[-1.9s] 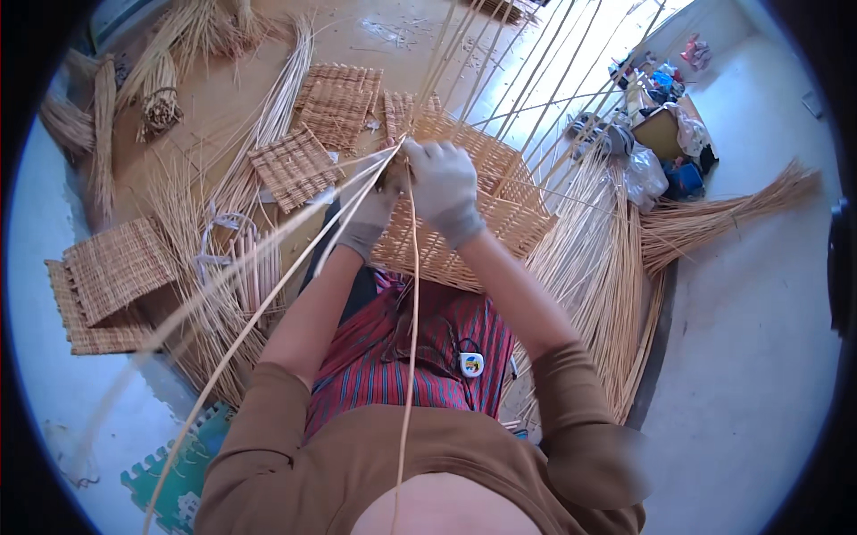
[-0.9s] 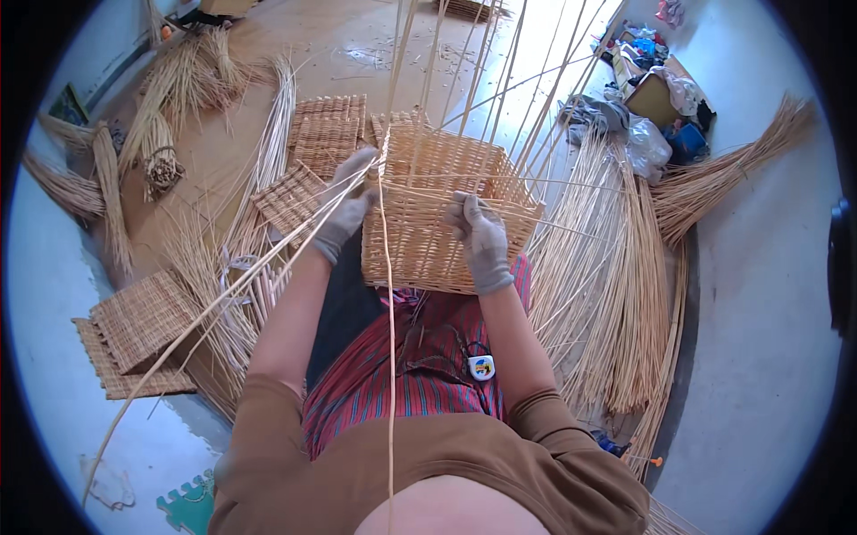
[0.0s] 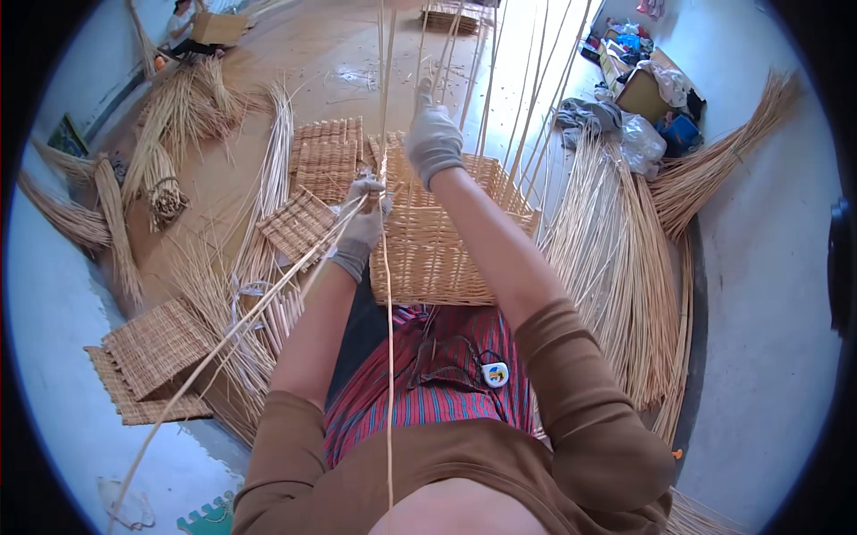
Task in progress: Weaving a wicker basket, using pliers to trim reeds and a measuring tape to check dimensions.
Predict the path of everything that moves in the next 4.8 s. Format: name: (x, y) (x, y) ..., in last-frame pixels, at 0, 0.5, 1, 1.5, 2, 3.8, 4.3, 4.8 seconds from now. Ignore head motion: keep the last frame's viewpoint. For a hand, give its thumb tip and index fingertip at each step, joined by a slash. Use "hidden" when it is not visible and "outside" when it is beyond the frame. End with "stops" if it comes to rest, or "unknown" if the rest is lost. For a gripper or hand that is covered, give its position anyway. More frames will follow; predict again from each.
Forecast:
bunch of long weaving reeds: (305, 257) (305, 243) (314, 228) stops
left hand: (385, 200)/(378, 187) (370, 207)/(363, 198) (439, 200)/(426, 214) (477, 238)/(498, 205) (464, 234)/(476, 207) (467, 217)/(473, 207) (539, 162)/(536, 151) (373, 240)/(374, 233)
right hand: (405, 129)/(427, 85) (505, 220)/(501, 213) (474, 138)/(490, 96) (535, 191)/(535, 187) (487, 237)/(480, 224) (500, 198)/(511, 171) (510, 202)/(523, 205) (521, 202)/(535, 190)

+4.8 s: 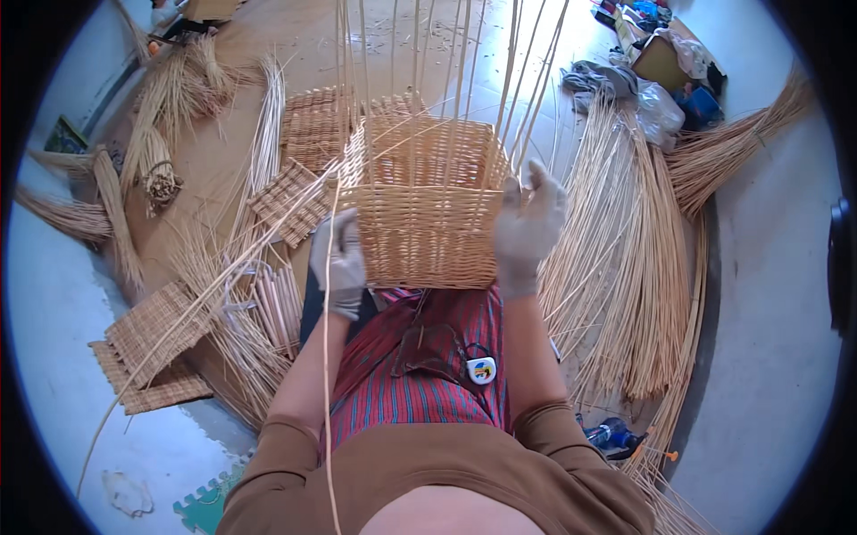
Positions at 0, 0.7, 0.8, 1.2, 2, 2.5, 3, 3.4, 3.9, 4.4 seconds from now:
left hand: (353, 223)/(354, 215) (344, 216)/(330, 182) (349, 214)/(338, 183) (368, 231)/(372, 196) (449, 211)/(470, 170) (327, 200)/(315, 187) (332, 197)/(345, 164) (359, 186)/(358, 173) (367, 180)/(357, 176) (433, 173)/(423, 178)
right hand: (518, 179)/(536, 165) (361, 116)/(344, 123) (376, 115)/(365, 115) (472, 181)/(460, 184) (543, 150)/(549, 122) (433, 258)/(420, 241) (330, 288)/(320, 268) (477, 194)/(469, 192) (456, 126)/(490, 85) (473, 131)/(482, 97)

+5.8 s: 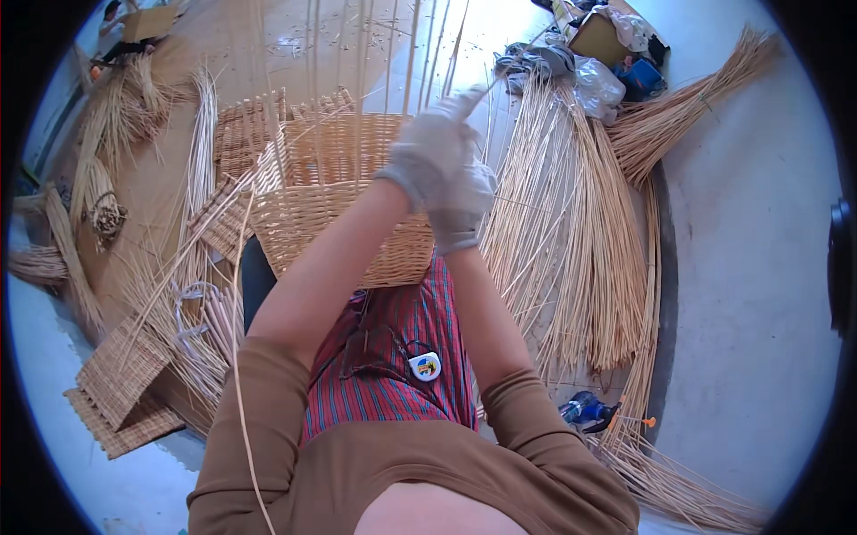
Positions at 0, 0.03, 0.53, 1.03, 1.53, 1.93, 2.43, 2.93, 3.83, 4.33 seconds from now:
wicker basket: (341, 198) (344, 195) (361, 201) (349, 200) (348, 199) (350, 201) (365, 200) (360, 196) (353, 198) (354, 200)
bunch of long weaving reeds: (194, 241) (194, 241) (203, 251) (192, 253) (192, 253) (192, 253) (210, 250) stops
left hand: (471, 122)/(475, 96) (469, 129)/(473, 101) (253, 207)/(254, 197) (324, 230)/(314, 183) (365, 214)/(361, 163) (382, 208)/(393, 176) (282, 201)/(264, 189) (260, 217)/(253, 200) (356, 217)/(345, 170) (425, 212)/(440, 175)
right hand: (424, 161)/(450, 145) (429, 160)/(450, 150) (292, 254)/(279, 236) (365, 162)/(361, 151) (434, 168)/(441, 150) (522, 222)/(526, 203) (254, 266)/(237, 240) (258, 269)/(246, 246) (399, 164)/(400, 140) (494, 162)/(522, 127)

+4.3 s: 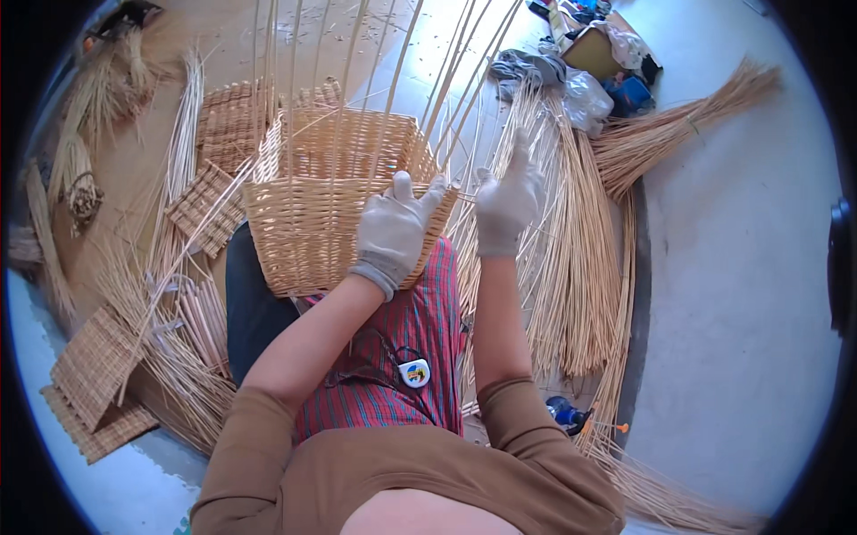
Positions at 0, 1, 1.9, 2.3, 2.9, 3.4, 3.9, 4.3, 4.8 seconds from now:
wicker basket: (345, 201) (348, 206) (346, 201) (354, 207) (339, 205) (343, 201) (342, 194) (361, 190) (341, 188)
bunch of long weaving reeds: (194, 241) (197, 246) (195, 245) (201, 239) (193, 242) (193, 242) (193, 242) (219, 212) (195, 246)
left hand: (418, 218)/(438, 182) (245, 187)/(243, 184) (262, 209)/(242, 189) (268, 205)/(248, 189) (274, 206)/(277, 182) (305, 172)/(313, 143) (365, 208)/(395, 169) (267, 203)/(261, 187) (270, 188)/(257, 165)
right hand: (493, 173)/(526, 142) (287, 107)/(285, 99) (231, 129)/(250, 108) (258, 113)/(260, 109) (394, 174)/(372, 172) (425, 153)/(445, 128) (495, 223)/(492, 202) (255, 232)/(246, 199) (265, 261)/(245, 240)

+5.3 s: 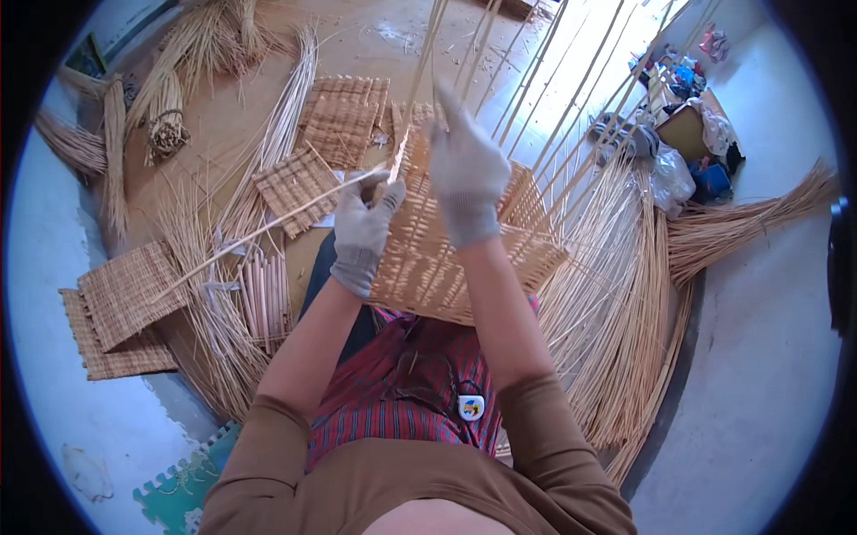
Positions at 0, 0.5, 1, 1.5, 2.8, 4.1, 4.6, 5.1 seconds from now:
white and blue tape measure: (470, 408) (470, 408) (470, 408) (486, 387) (450, 338) (405, 326) hidden hidden
bunch of long weaving reeds: (281, 221) (290, 224) (290, 224) (290, 224) hidden hidden hidden (407, 234)
left hand: (398, 184)/(383, 176) (444, 230)/(439, 199) (451, 238)/(486, 200) (485, 371)/(494, 337) (454, 302)/(457, 304) (406, 288)/(413, 291) (378, 228)/(371, 223) (397, 193)/(395, 164)
right hand: (438, 127)/(455, 90) (520, 226)/(558, 201) (490, 340)/(481, 313) (461, 403)/(471, 371) (502, 331)/(504, 324) (496, 322)/(498, 318) (433, 306)/(443, 288) (417, 282)/(436, 247)

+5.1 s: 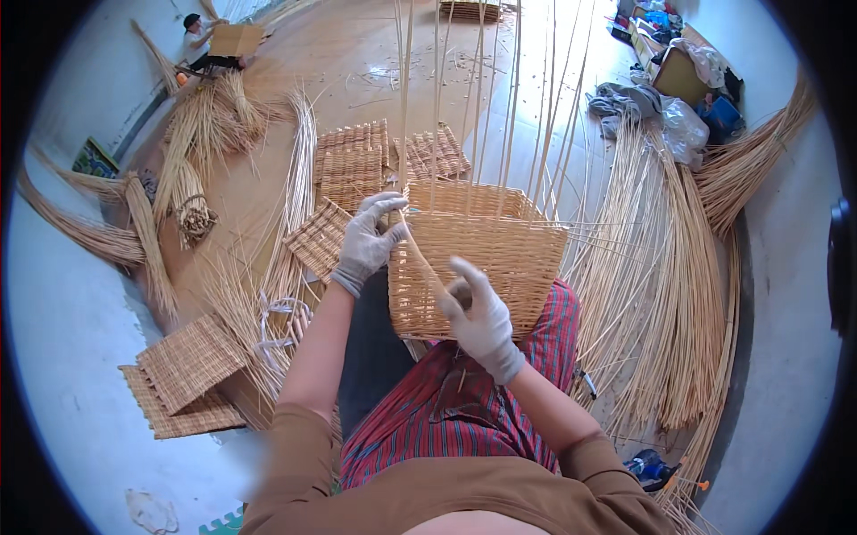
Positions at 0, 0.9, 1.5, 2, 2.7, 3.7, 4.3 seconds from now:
bunch of long weaving reeds: (422, 261) (478, 219) (521, 219) (528, 222) (553, 222) (602, 204) (602, 204)
left hand: (411, 226)/(404, 200) (396, 236)/(431, 198) (497, 220)/(494, 216) (491, 217)/(492, 211) (521, 236)/(527, 202) (552, 266)/(546, 224) (482, 317)/(487, 327)
right hand: (444, 303)/(454, 266) (487, 137)/(525, 103) (532, 216)/(542, 214) (502, 245)/(504, 230) (568, 215)/(565, 212) (539, 289)/(533, 278) (552, 276)/(554, 262)

